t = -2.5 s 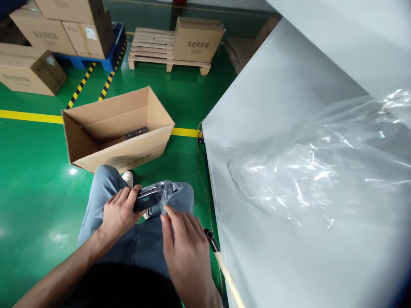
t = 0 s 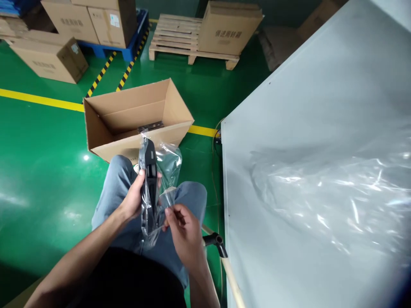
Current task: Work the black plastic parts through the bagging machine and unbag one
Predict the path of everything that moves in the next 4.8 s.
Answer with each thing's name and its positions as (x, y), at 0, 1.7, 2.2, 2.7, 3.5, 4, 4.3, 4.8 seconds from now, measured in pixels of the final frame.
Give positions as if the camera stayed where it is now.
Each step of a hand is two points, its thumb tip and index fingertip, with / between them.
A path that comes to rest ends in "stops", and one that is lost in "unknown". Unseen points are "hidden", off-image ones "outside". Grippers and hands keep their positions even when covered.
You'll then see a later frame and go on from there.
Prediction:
black plastic part in clear bag: (150, 190) (142, 172) (140, 183) (150, 193) (153, 209) (153, 209) (139, 204) (164, 207)
right hand: (166, 204)/(166, 214) (161, 202)/(165, 200) (175, 205)/(172, 206) (185, 223)/(184, 221) (205, 185)/(196, 189) (223, 202)/(213, 190) (228, 186)/(228, 179) (184, 170)/(181, 179)

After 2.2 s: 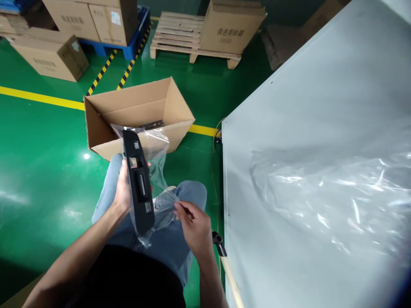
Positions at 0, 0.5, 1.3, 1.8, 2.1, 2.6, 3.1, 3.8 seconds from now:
black plastic part in clear bag: (140, 182) (150, 192) (153, 208) (153, 208) (139, 203) (164, 206) (133, 168) (138, 165)
left hand: (128, 157)/(148, 165) (139, 165)/(156, 173) (161, 215)/(160, 201) (159, 215)/(156, 202) (149, 207)/(150, 196) (150, 208)/(156, 206) (138, 156)/(132, 158) (133, 149)/(129, 155)
right hand: (175, 204)/(171, 205) (184, 222)/(183, 220) (205, 184)/(195, 188) (223, 202)/(213, 190) (227, 185)/(228, 179) (184, 169)/(180, 178) (150, 201)/(154, 194) (151, 205)/(142, 198)

